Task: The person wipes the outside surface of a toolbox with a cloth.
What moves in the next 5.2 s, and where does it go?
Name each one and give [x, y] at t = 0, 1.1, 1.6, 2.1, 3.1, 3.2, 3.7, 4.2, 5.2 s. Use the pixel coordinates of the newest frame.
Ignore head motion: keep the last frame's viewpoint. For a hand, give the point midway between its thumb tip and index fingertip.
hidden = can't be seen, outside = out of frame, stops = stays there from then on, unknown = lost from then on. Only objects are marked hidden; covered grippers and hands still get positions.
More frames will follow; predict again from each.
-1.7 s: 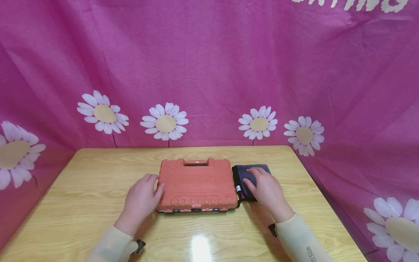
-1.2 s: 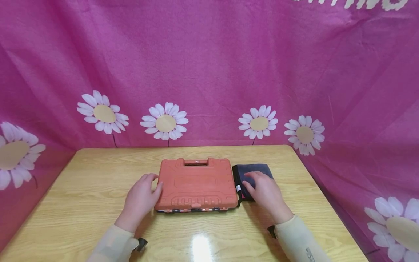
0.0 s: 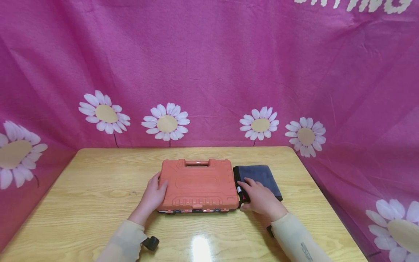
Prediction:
dark blue-gray folded cloth: [257, 182] [257, 182] [257, 182] [257, 181] [248, 169] [246, 167] [231, 153] [206, 152] [190, 162]
right hand: [241, 192] [241, 187] [244, 183] [247, 180] [257, 162] [256, 160] [239, 147] [212, 150] [181, 162]

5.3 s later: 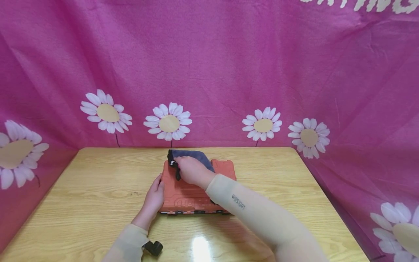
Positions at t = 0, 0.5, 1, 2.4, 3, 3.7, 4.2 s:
dark blue-gray folded cloth: [192, 162] [189, 164] [189, 166] [191, 181] [192, 187] [192, 192] [192, 196]
right hand: [181, 163] [178, 169] [178, 171] [177, 187] [177, 193] [177, 198] [177, 203]

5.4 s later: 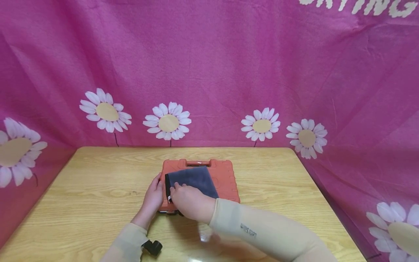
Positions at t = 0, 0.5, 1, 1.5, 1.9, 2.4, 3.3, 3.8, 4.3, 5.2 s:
dark blue-gray folded cloth: [191, 186] [192, 176] [193, 170] [193, 166] [194, 164] [195, 163] [197, 168] [198, 176] [199, 184] [200, 196]
right hand: [179, 192] [181, 184] [183, 176] [185, 172] [186, 170] [185, 168] [186, 173] [187, 183] [187, 192] [188, 204]

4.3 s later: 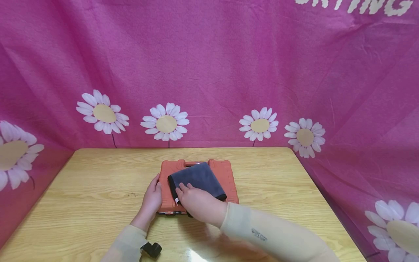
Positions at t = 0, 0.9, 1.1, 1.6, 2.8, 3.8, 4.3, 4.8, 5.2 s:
dark blue-gray folded cloth: [197, 185] [199, 196] [199, 197] [199, 197] [200, 179] [205, 168] [207, 166] [208, 166] [208, 169]
right hand: [185, 192] [187, 205] [187, 206] [189, 206] [193, 186] [198, 171] [200, 169] [201, 170] [201, 174]

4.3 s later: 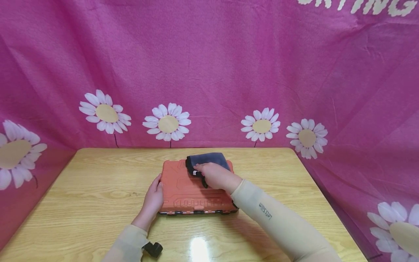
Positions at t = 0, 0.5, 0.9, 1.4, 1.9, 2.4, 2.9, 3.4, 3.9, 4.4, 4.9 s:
dark blue-gray folded cloth: [208, 166] [209, 166] [210, 169] [212, 176] [213, 184] [215, 192] [216, 198] [216, 199] [216, 192] [218, 182] [219, 171]
right hand: [201, 169] [202, 171] [202, 174] [203, 182] [205, 190] [207, 199] [209, 206] [209, 205] [209, 198] [209, 186] [211, 174]

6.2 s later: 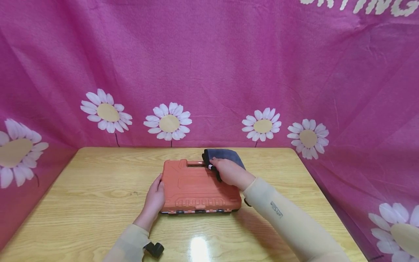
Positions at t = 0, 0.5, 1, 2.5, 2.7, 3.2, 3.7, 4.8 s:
dark blue-gray folded cloth: [224, 162] [226, 169] [228, 181] [231, 195] [230, 190] [230, 175] [229, 166] [229, 164]
right hand: [215, 163] [218, 171] [220, 186] [224, 198] [223, 191] [226, 174] [226, 166] [228, 162]

